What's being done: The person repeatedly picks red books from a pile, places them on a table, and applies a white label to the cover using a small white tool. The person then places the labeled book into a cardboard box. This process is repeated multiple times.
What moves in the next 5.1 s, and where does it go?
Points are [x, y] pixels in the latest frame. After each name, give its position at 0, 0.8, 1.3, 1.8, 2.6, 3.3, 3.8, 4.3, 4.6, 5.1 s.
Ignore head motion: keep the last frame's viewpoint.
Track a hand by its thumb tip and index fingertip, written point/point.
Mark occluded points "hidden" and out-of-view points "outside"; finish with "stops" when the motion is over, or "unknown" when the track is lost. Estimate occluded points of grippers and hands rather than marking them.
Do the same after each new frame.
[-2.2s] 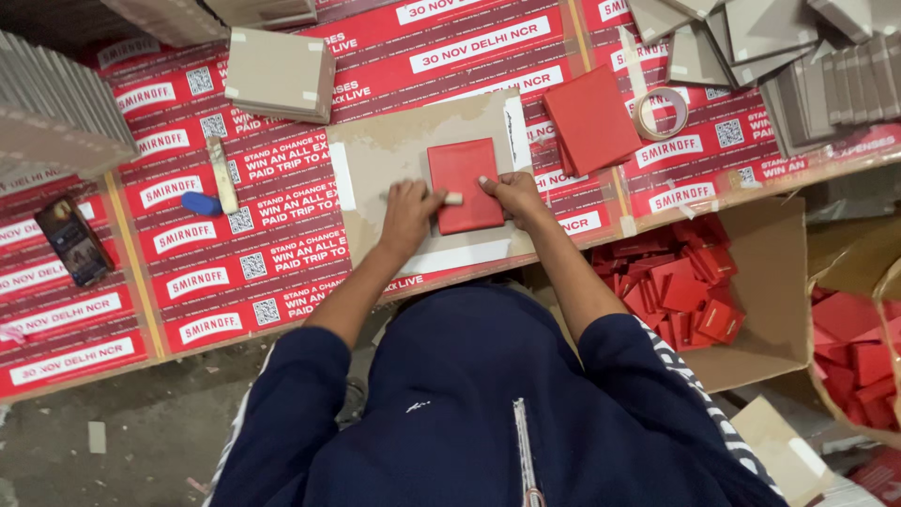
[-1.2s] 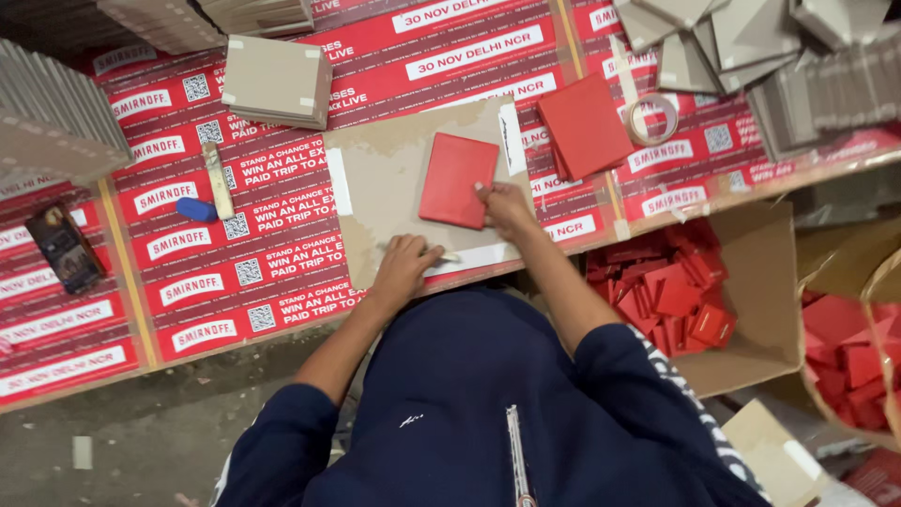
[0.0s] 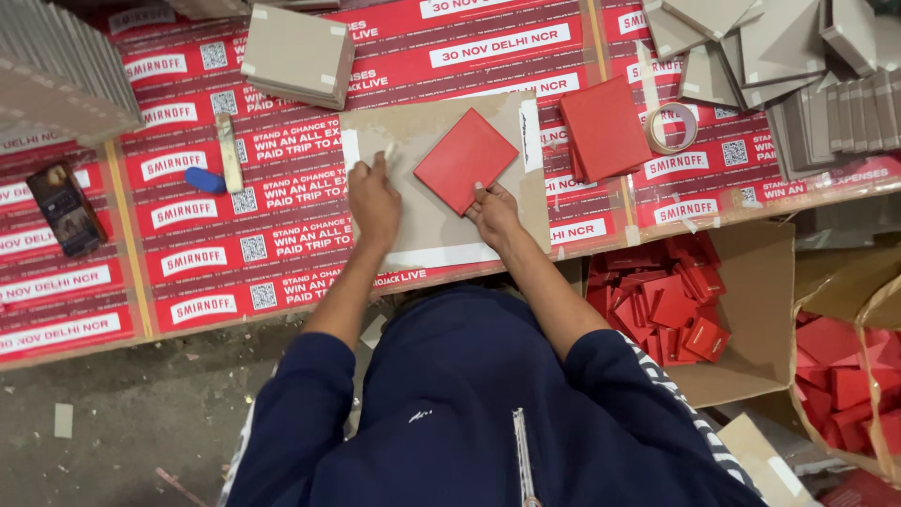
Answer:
red book with gold lettering: [466, 161] [457, 190] [452, 193] [445, 206] [436, 175] [436, 181] [434, 179] [441, 175] [425, 180] [425, 177]
small white flat tool: [386, 155] [443, 140] [450, 148] [466, 165] [358, 173] [419, 239] [416, 215] [396, 157] [503, 140] [489, 212]
left hand: [383, 179]/[382, 151] [440, 169]/[435, 133] [448, 162]/[447, 134] [451, 177]/[467, 162] [359, 187]/[357, 170] [404, 255]/[420, 236] [403, 233]/[413, 211] [414, 173]/[397, 154] [492, 156]/[495, 141] [469, 220]/[487, 207]
right hand: [473, 176]/[467, 170] [452, 208]/[450, 200] [451, 209]/[447, 200] [517, 164]/[451, 198] [445, 236]/[450, 205] [442, 241]/[447, 212] [439, 241]/[444, 208] [437, 244]/[440, 208] [435, 244]/[440, 213] [433, 246]/[437, 215]

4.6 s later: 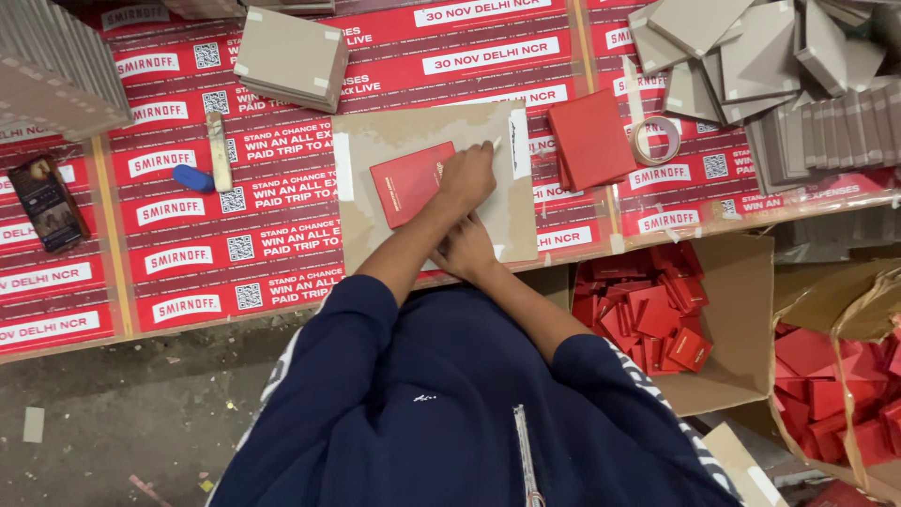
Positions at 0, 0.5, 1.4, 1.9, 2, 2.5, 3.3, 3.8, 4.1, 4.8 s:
red book with gold lettering: [415, 184] [415, 181] [420, 178] [428, 175] [429, 171] [465, 157] [458, 159] [458, 159] [471, 159] [464, 164]
small white flat tool: [493, 148] [478, 218] [413, 221] [418, 210] [438, 202] [440, 82] [483, 183] [436, 117] [466, 141] [452, 122]
left hand: [482, 164]/[485, 148] [458, 226]/[476, 213] [394, 220]/[417, 213] [400, 209]/[426, 207] [422, 203]/[446, 201] [425, 105]/[431, 86] [470, 214]/[488, 179] [426, 132]/[433, 101] [459, 175]/[470, 137] [432, 141]/[450, 113]
right hand: [424, 248]/[429, 218] [422, 251]/[427, 220] [423, 244]/[429, 209] [421, 247]/[434, 223] [420, 248]/[430, 216] [444, 219]/[460, 198] [461, 207]/[461, 202] [461, 190]/[466, 205] [468, 192]/[471, 207] [476, 175]/[467, 173]

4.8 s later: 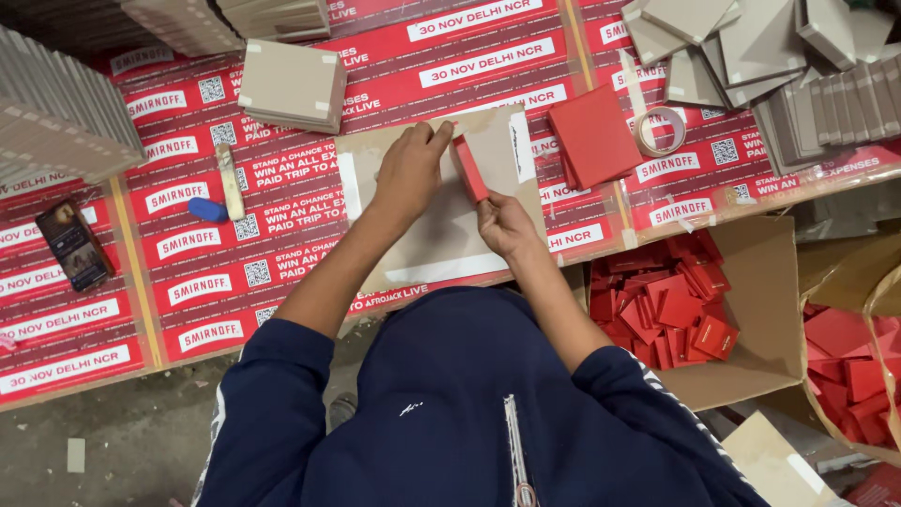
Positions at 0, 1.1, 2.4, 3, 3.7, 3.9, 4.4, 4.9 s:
red book with gold lettering: [469, 170] [437, 177] [454, 179] [446, 168] [428, 176] [433, 181] [425, 180] [445, 179]
small white flat tool: [453, 131] [448, 186] [441, 160] [388, 140] [463, 185] [391, 144] [473, 195] [406, 156]
left hand: [435, 151]/[451, 122] [457, 191]/[458, 179] [440, 174]/[444, 155] [387, 135]/[388, 121] [461, 192]/[459, 173] [389, 152]/[389, 155] [469, 206]/[470, 181] [415, 162]/[420, 175]
right hand: [482, 180]/[473, 179] [455, 192]/[445, 196] [469, 212]/[469, 189] [462, 198]/[467, 169] [449, 196]/[453, 193] [441, 198]/[443, 178] [452, 196]/[441, 181] [445, 195]/[446, 173]

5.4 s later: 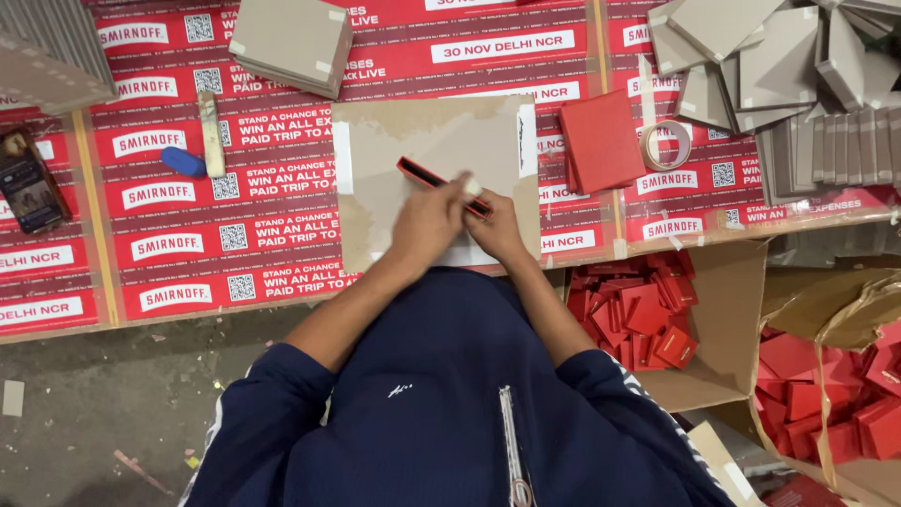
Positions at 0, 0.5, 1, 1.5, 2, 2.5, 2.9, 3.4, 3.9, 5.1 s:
red book with gold lettering: [435, 182] [443, 180] [447, 178] [443, 167] [441, 159] [440, 156] [446, 192] [442, 174] [452, 200] [438, 186]
small white flat tool: [467, 187] [387, 141] [423, 190] [405, 160] [408, 216] [454, 237] [427, 193] [470, 215] [451, 183] [393, 162]
left hand: [459, 195]/[465, 166] [378, 147]/[384, 129] [422, 196]/[436, 186] [403, 164]/[406, 150] [399, 229]/[413, 207] [443, 246]/[453, 228] [428, 198]/[428, 175] [481, 220]/[475, 206] [449, 194]/[447, 182] [397, 158]/[407, 164]
right hand: [461, 208]/[456, 190] [453, 214]/[487, 158] [452, 237]/[474, 173] [452, 225]/[470, 178] [452, 212]/[476, 174] [457, 193]/[470, 182] [480, 203]/[478, 207] [479, 212]/[465, 213] [463, 229]/[464, 207] [449, 205]/[447, 180]

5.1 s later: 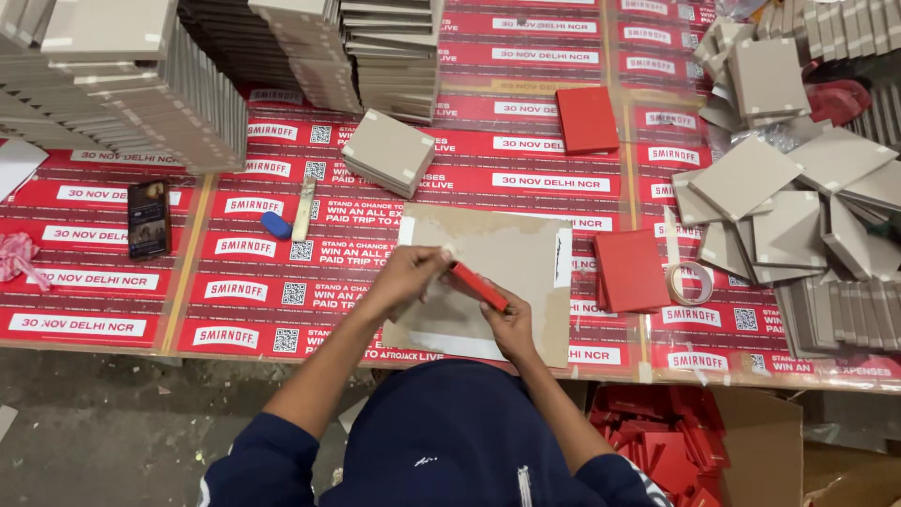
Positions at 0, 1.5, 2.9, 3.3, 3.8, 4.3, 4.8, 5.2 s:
red book with gold lettering: [476, 286] [490, 306] [467, 317] [464, 313] [475, 303] [473, 313] hidden hidden
small white flat tool: [443, 256] [469, 273] [475, 386] [447, 309] [478, 291] [425, 234] [434, 245] [429, 242]
left hand: [448, 253]/[454, 260] [459, 289]/[464, 271] [454, 383]/[470, 375] [445, 314]/[452, 308] [475, 297]/[479, 292] [423, 247]/[420, 231] [425, 261]/[425, 244] [424, 254]/[420, 229]
right hand: [483, 304]/[484, 282] [499, 302]/[502, 297] [492, 300]/[490, 305] [460, 328]/[483, 289] [498, 301]/[490, 295] [503, 315]/[496, 314] [582, 484]/[575, 476] [521, 430]/[530, 419]

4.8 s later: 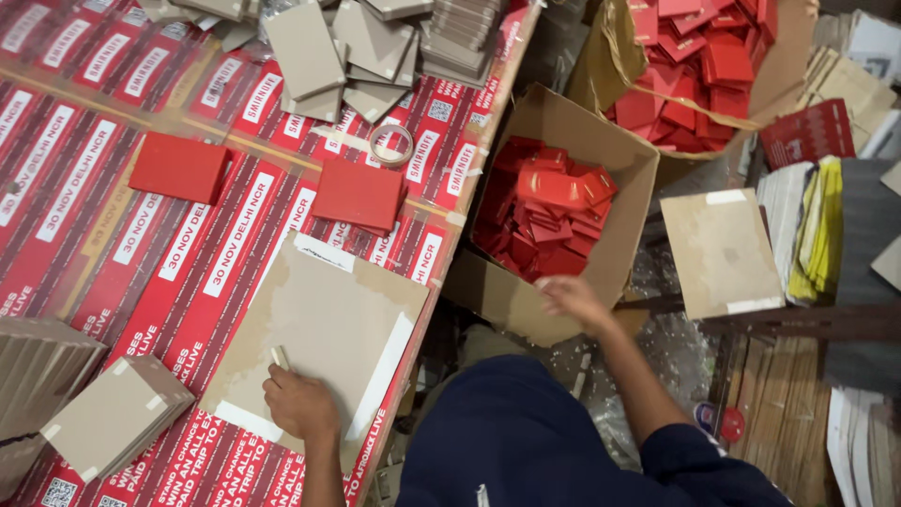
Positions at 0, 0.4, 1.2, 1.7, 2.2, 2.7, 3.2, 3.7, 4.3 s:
left hand: [294, 374]/[275, 369] [285, 374]/[253, 372] [515, 81]/[519, 51] [494, 96]/[502, 61] [496, 122]/[505, 79] [495, 126]/[504, 83] [491, 120]/[502, 80] [494, 117]/[504, 75] [498, 120]/[507, 75]
right hand: [544, 286]/[538, 287] [488, 323]/[482, 309] [541, 228]/[541, 225] outside outside outside outside outside outside

